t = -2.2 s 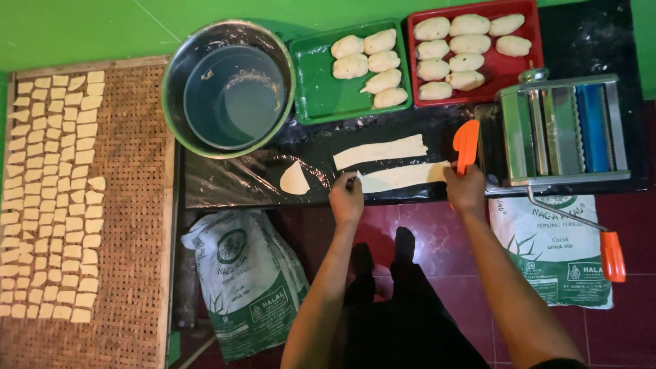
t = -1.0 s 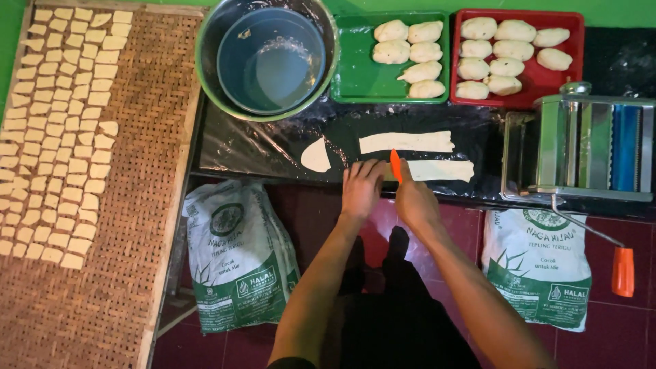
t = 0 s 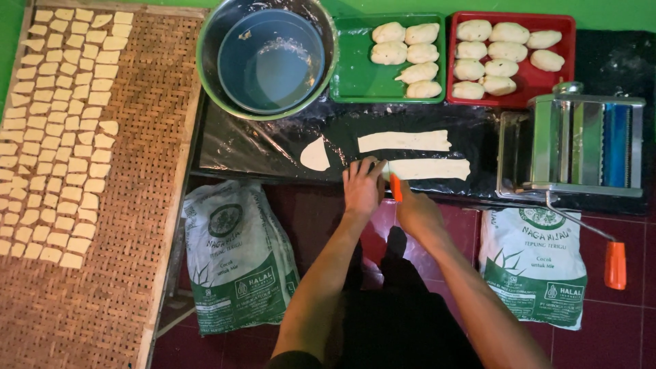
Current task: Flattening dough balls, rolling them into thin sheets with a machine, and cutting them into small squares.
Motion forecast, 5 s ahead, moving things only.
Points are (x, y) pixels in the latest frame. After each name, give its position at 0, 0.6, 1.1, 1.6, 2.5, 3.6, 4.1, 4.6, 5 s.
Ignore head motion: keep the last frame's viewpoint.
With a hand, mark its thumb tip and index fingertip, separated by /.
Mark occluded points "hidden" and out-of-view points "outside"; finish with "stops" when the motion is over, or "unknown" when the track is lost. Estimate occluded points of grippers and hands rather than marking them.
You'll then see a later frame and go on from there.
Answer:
orange plastic knife: (397, 192) (413, 170) (409, 170) (412, 179) (433, 166) (432, 181) (449, 173) (443, 165) (445, 177)
left hand: (380, 177)/(386, 164) (395, 181)/(394, 162) (397, 179)/(397, 166) (399, 179)/(397, 161) (409, 179)/(414, 161) (408, 180)/(413, 159) (419, 175)/(427, 158) stops
right hand: (405, 204)/(401, 184) (418, 180)/(416, 158) (416, 177)/(415, 160) (420, 191)/(418, 171) (438, 176)/(436, 155) (438, 182)/(435, 182) (455, 186)/(447, 166) (450, 174)/(449, 156) (451, 184)/(445, 172)

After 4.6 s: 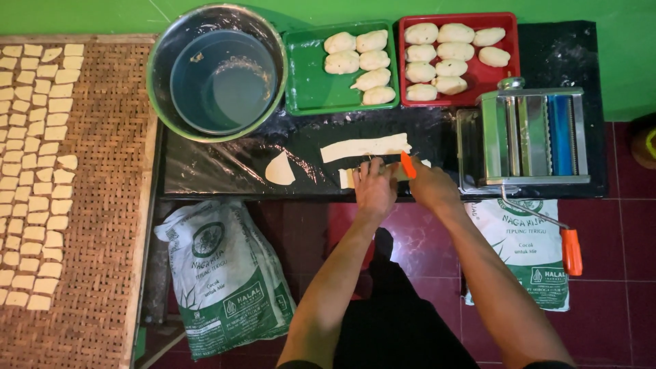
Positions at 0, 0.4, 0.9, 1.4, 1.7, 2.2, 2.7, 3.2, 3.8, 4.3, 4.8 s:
orange plastic knife: (409, 170) (411, 182) (433, 187) (426, 167) (424, 173) (432, 197) (357, 158) (342, 155) (351, 168) (358, 162) (355, 154)
left hand: (395, 181)/(395, 167) (393, 181)/(394, 165) (393, 182)/(395, 166) (405, 181)/(408, 163) (409, 179)/(408, 162) (390, 179)/(392, 163) (331, 172)/(325, 161) (332, 168)/(332, 154) (335, 169)/(336, 156) (334, 169)/(335, 155) (344, 167)/(344, 156)
right hand: (416, 179)/(414, 160) (417, 188)/(412, 177) (439, 198)/(433, 191) (430, 173)/(426, 160) (430, 175)/(427, 175) (442, 206)/(432, 197) (365, 170)/(359, 148) (345, 163)/(343, 145) (356, 175)/(356, 159) (363, 171)/(360, 154) (357, 162)/(355, 144)

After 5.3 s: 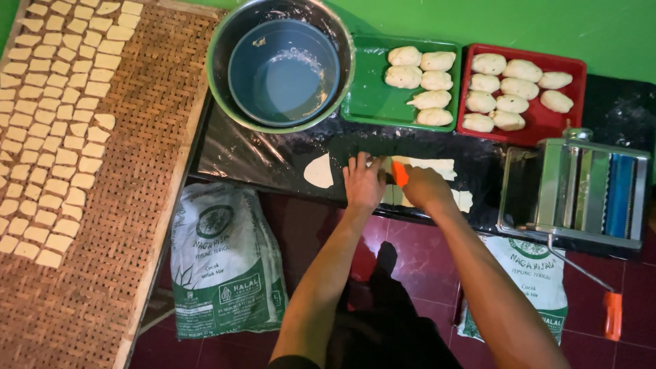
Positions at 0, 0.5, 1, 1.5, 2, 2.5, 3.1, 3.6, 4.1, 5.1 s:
orange plastic knife: (401, 177) (411, 181) (413, 163) (412, 171) (416, 189) (429, 168) (428, 182) (448, 175) (435, 168) (473, 170)
left hand: (384, 173)/(383, 162) (384, 174)/(385, 162) (395, 173)/(398, 163) (396, 176)/(398, 161) (397, 177)/(399, 160) (404, 173)/(405, 166) (412, 178)/(417, 166) (413, 179)/(417, 162) (422, 179)/(421, 173) (421, 172)/(425, 158)
right hand: (406, 184)/(410, 170) (417, 191)/(415, 172) (417, 173)/(415, 155) (422, 178)/(421, 165) (426, 198)/(421, 182) (437, 179)/(434, 159) (439, 188)/(437, 174) (462, 185)/(452, 169) (447, 175)/(441, 162) (489, 188)/(490, 160)

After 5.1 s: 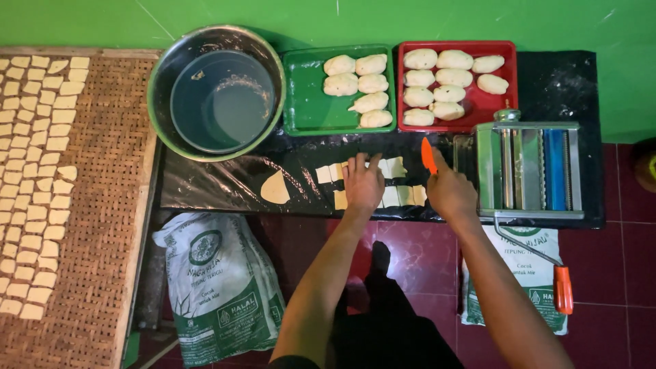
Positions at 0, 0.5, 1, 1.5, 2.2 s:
small dough square: (324, 174) (324, 174) (324, 174) (305, 173) (254, 191)
small dough square: (337, 171) (337, 171) (337, 171) (330, 172) (300, 177)
left hand: (378, 172)/(380, 157) (324, 176)/(322, 158) (322, 176)/(326, 173) (312, 180)/(310, 175) (266, 199)/(266, 190)
right hand: (435, 177)/(434, 150) (432, 179)/(436, 149) (374, 173)/(370, 159) (338, 178)/(333, 169) (315, 172)/(312, 169)

